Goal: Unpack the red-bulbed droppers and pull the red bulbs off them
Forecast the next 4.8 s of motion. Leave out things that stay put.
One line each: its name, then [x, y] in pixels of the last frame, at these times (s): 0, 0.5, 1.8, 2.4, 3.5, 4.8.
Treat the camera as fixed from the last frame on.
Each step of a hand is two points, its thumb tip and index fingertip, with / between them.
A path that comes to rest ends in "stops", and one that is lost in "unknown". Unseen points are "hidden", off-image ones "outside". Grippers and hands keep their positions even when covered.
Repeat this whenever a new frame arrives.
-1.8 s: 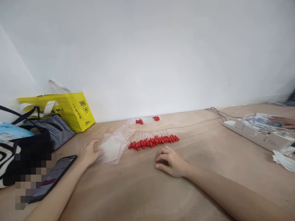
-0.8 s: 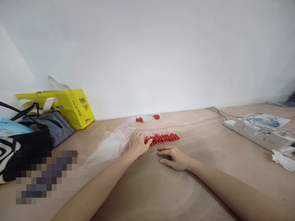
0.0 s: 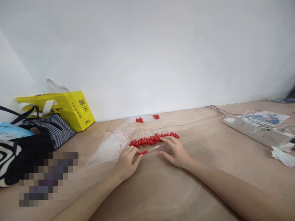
red dropper bulb: [143, 153] [145, 156] [150, 156] [149, 156] [137, 159] hidden
clear dropper tube: [155, 148] [154, 155] [155, 156] [155, 157] [154, 151] [156, 157]
left hand: [142, 155]/[140, 157] [145, 157]/[143, 158] [148, 157]/[150, 158] [146, 157]/[150, 159] [137, 152]/[134, 154] [153, 140]/[155, 139]
right hand: [162, 153]/[160, 141] [153, 158]/[150, 155] [154, 156]/[153, 157] [155, 156]/[155, 158] [158, 155]/[153, 156] [167, 147]/[163, 147]

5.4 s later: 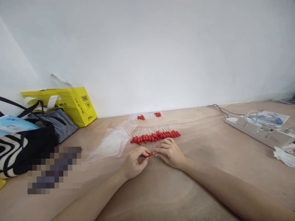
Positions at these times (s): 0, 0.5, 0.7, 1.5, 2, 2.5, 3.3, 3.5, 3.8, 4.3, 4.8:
red dropper bulb: [148, 155] [150, 153] [150, 153] [150, 154] [139, 146] [133, 150] [135, 152] stops
clear dropper tube: [155, 153] [154, 152] [154, 153] [154, 154] [157, 144] [157, 150] [146, 158] stops
left hand: [147, 158]/[148, 159] [150, 155]/[153, 150] [150, 153]/[153, 150] [147, 154]/[151, 156] [139, 148]/[140, 145] [140, 150]/[134, 150] [135, 143]/[135, 145] [139, 140]/[139, 141] [147, 141]/[147, 137] [144, 136]/[145, 136] [144, 154]/[150, 155]
right hand: [156, 155]/[153, 151] [156, 152]/[152, 151] [158, 151]/[152, 152] [157, 152]/[156, 155] [161, 146]/[160, 147] [157, 145]/[155, 146] [161, 145]/[159, 147] [162, 145]/[160, 147] [161, 145]/[160, 148] [161, 145]/[159, 147] [156, 149]/[152, 148]

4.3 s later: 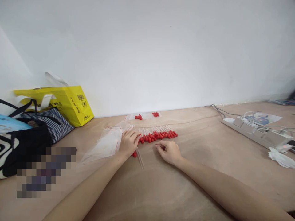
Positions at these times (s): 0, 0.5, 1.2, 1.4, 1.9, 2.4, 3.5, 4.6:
red dropper bulb: [135, 154] [135, 154] [135, 154] [135, 154] [135, 154] [135, 154] [135, 153] [144, 153]
clear dropper tube: [140, 160] [140, 160] [140, 160] [140, 160] [140, 160] [140, 160] [140, 154] [151, 152]
clear dropper tube: [142, 160] [142, 160] [142, 160] [142, 160] [142, 160] [142, 160] [141, 154] [153, 152]
red dropper bulb: hidden [147, 152] [147, 154] [147, 155] [147, 154] [133, 146] [130, 153] [134, 155]
clear dropper tube: hidden [153, 150] [150, 154] [151, 155] [152, 155] [156, 147] [143, 151] [154, 152]
left hand: [140, 137]/[142, 136] [139, 155]/[146, 156] [145, 154]/[148, 153] [145, 154]/[146, 156] [142, 155]/[146, 157] [130, 149]/[133, 149] [133, 157]/[137, 150] [141, 156]/[142, 151]
right hand: [158, 146]/[156, 148] [153, 150]/[148, 149] [153, 151]/[150, 153] [155, 151]/[151, 154] [156, 151]/[151, 154] [160, 146]/[158, 147] [136, 159]/[141, 150] [151, 152]/[152, 150]

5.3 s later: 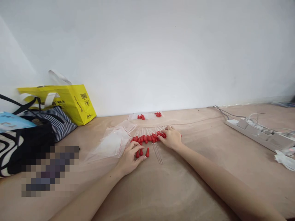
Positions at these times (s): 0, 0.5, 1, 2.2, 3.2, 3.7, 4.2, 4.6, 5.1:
red dropper bulb: [163, 135] [155, 141] [145, 150] [153, 157] [142, 144] [132, 143] [135, 152] hidden hidden
clear dropper tube: hidden hidden [153, 140] [158, 157] [160, 153] [161, 149] [160, 151] [159, 154] [157, 155]
left hand: [144, 156]/[145, 149] [146, 150]/[148, 148] [151, 149]/[152, 150] [151, 157]/[155, 156] [144, 151]/[149, 151] [133, 145]/[132, 143] [138, 146]/[135, 149] [147, 154]/[144, 151] [156, 163]/[151, 159]
right hand: [160, 135]/[161, 135] [161, 139]/[160, 140] [162, 151]/[159, 147] [160, 155]/[157, 156] [163, 151]/[161, 152] [162, 147]/[162, 150] [161, 146]/[162, 150] [162, 146]/[160, 147] [157, 156]/[158, 153]

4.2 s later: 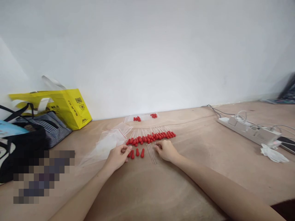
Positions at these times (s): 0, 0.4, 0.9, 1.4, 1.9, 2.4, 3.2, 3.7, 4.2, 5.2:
red dropper bulb: hidden hidden hidden [161, 137] [158, 138] [141, 151] [147, 155] [148, 157] [139, 155] hidden
clear dropper tube: hidden hidden hidden hidden hidden [149, 139] [152, 154] [153, 156] [156, 149] [153, 154]
left hand: [133, 147]/[131, 151] [142, 155]/[139, 152] [150, 164]/[146, 160] [149, 164]/[145, 159] [144, 154]/[146, 154] [145, 151]/[144, 154] [147, 155]/[150, 152] [145, 156]/[149, 158] [138, 154]/[142, 153] [140, 156]/[138, 154]
right hand: [156, 147]/[157, 151] [157, 147]/[155, 148] [152, 157]/[153, 154] [161, 140]/[159, 136] [158, 141]/[157, 140] [151, 155]/[148, 154] [156, 153]/[150, 153] [156, 153]/[153, 155] [158, 148]/[156, 150] [153, 147]/[150, 149]

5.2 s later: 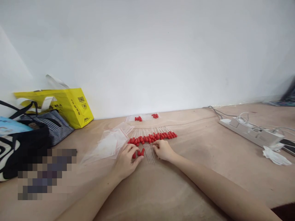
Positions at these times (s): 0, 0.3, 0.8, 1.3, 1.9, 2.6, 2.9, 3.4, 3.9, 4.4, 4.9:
red dropper bulb: hidden hidden [163, 136] [145, 148] [146, 154] [150, 156] [149, 157] [134, 150] [127, 149] [127, 151] hidden
clear dropper tube: hidden hidden hidden [144, 140] [151, 153] [154, 156] [154, 157] [162, 148] [155, 150] [154, 153] [154, 156]
left hand: [142, 155]/[140, 153] [150, 163]/[146, 154] [150, 164]/[148, 157] [144, 147]/[147, 153] [146, 155]/[147, 154] [149, 156]/[152, 154] [145, 157]/[150, 158] [136, 153]/[142, 152] [132, 148]/[128, 148] [126, 145]/[124, 148] [139, 154]/[140, 154]
right hand: [154, 147]/[152, 148] [158, 141]/[156, 141] [163, 136]/[163, 138] [148, 152]/[148, 151] [155, 154]/[151, 150] [156, 154]/[153, 154] [156, 154]/[154, 156] [163, 149]/[161, 150] [155, 149]/[155, 148] [156, 145]/[154, 147] [151, 142]/[148, 138]

